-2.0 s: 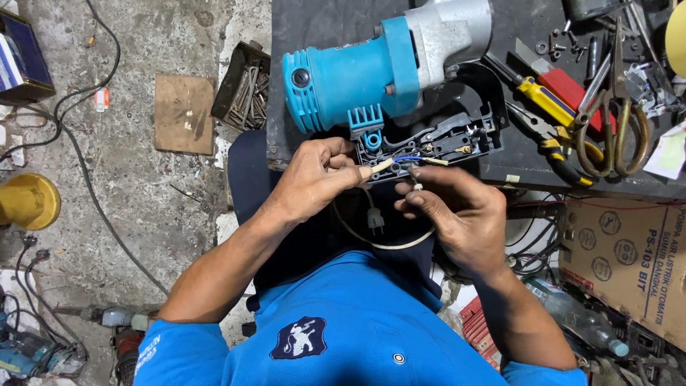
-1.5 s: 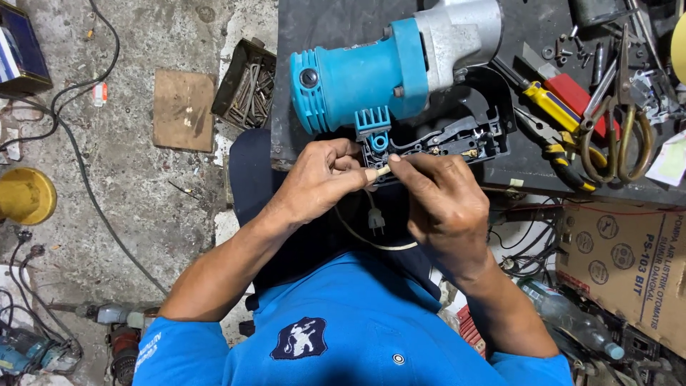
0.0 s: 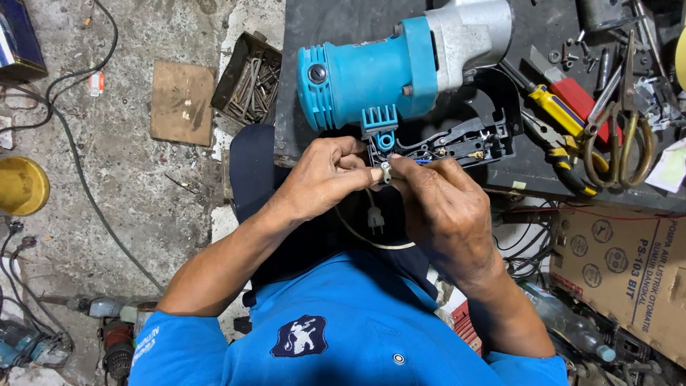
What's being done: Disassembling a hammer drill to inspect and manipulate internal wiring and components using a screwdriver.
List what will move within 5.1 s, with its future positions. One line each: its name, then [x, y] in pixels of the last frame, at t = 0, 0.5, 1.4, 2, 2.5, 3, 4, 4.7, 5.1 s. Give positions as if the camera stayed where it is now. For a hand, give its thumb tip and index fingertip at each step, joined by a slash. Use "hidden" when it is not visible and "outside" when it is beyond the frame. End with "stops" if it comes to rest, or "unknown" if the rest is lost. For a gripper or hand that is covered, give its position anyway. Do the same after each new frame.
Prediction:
white power cord with plug: [361, 238] [363, 235] [385, 229] [380, 234] [375, 239] [368, 246] [357, 251] stops
left hand: [373, 176]/[365, 174] [373, 174]/[369, 168] [389, 163]/[375, 167] [375, 163]/[379, 153] [374, 163]/[379, 153] [377, 169]/[380, 157] [380, 175]/[375, 169] [375, 171]/[371, 165] [376, 173]/[374, 163]
right hand: [403, 173]/[388, 165] [402, 166]/[386, 162] [418, 167]/[398, 155] [588, 48]/[575, 35] [584, 72]/[586, 41] [453, 172]/[442, 158] [395, 191]/[385, 184] [394, 186]/[384, 183] [392, 187]/[376, 181]

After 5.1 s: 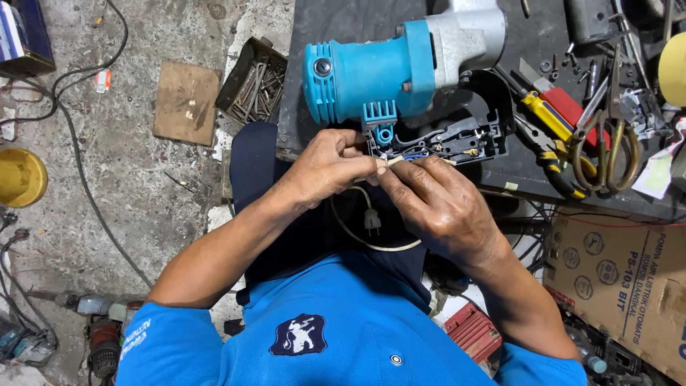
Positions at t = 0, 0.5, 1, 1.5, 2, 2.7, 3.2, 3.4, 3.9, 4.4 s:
white power cord with plug: [359, 241] [358, 241] [357, 242] [357, 241] [360, 240] [366, 236] [377, 233] [381, 233] [378, 237] [363, 243]
right hand: [395, 177]/[380, 171] [394, 176]/[383, 174] [396, 166]/[387, 169] [395, 167]/[392, 169] [392, 172]/[388, 165] [389, 162]/[396, 167] [561, 143]/[569, 142] [618, 166]/[621, 164] [552, 132]/[562, 113] [551, 117]/[563, 119]

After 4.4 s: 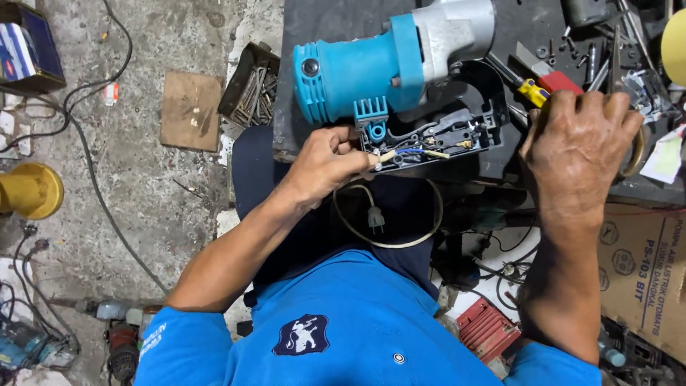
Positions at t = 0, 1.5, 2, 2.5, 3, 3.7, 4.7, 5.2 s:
yellow and blue screwdriver: [533, 93] hidden [491, 156] [470, 145] [420, 113] [391, 107] [372, 99] [389, 95]

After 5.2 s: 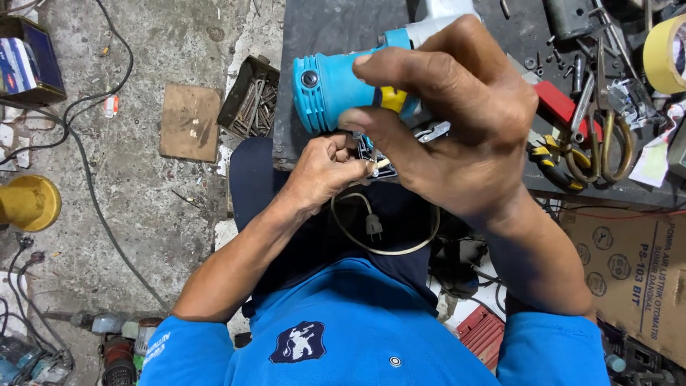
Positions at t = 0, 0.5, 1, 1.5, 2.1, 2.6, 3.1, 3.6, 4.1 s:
yellow and blue screwdriver: [390, 101] [384, 90] [381, 89] [375, 96] [371, 95] [443, 80] [444, 108] [408, 132] [396, 158]
right hand: [346, 113]/[360, 71] [354, 101]/[361, 52] [359, 98]/[363, 44] [362, 100]/[358, 44] [354, 115]/[362, 60] [413, 98]/[487, 18] [426, 115]/[493, 46] [397, 159]/[428, 85] [385, 162]/[381, 116]

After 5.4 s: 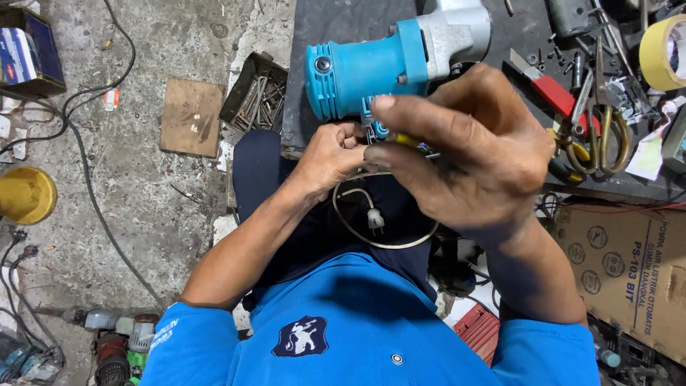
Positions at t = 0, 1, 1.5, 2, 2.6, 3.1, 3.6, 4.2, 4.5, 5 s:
yellow and blue screwdriver: [405, 139] [401, 142] [422, 123] [433, 120] [407, 132] [403, 131] [407, 127] [410, 132] [417, 118] [419, 118]
right hand: [372, 148]/[390, 106] [409, 129]/[405, 100] [391, 129]/[413, 100] [392, 133]/[423, 86] [409, 134]/[399, 84] [410, 134]/[407, 96] [417, 126]/[404, 84] [410, 128]/[410, 90] [394, 127]/[410, 81] [383, 129]/[403, 78]

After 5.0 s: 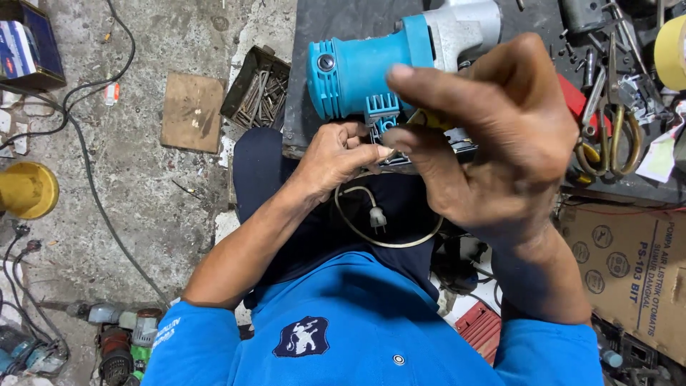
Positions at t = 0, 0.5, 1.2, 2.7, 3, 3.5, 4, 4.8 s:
yellow and blue screwdriver: [427, 119] [430, 124] [407, 127] [438, 127] [421, 139] [421, 124] [430, 121] [413, 138]
right hand: [388, 129]/[411, 76] [387, 141]/[424, 81] [410, 123]/[404, 72] [396, 149]/[439, 95] [423, 150]/[419, 86] [402, 146]/[418, 76] [396, 138]/[430, 82] [405, 145]/[399, 82]

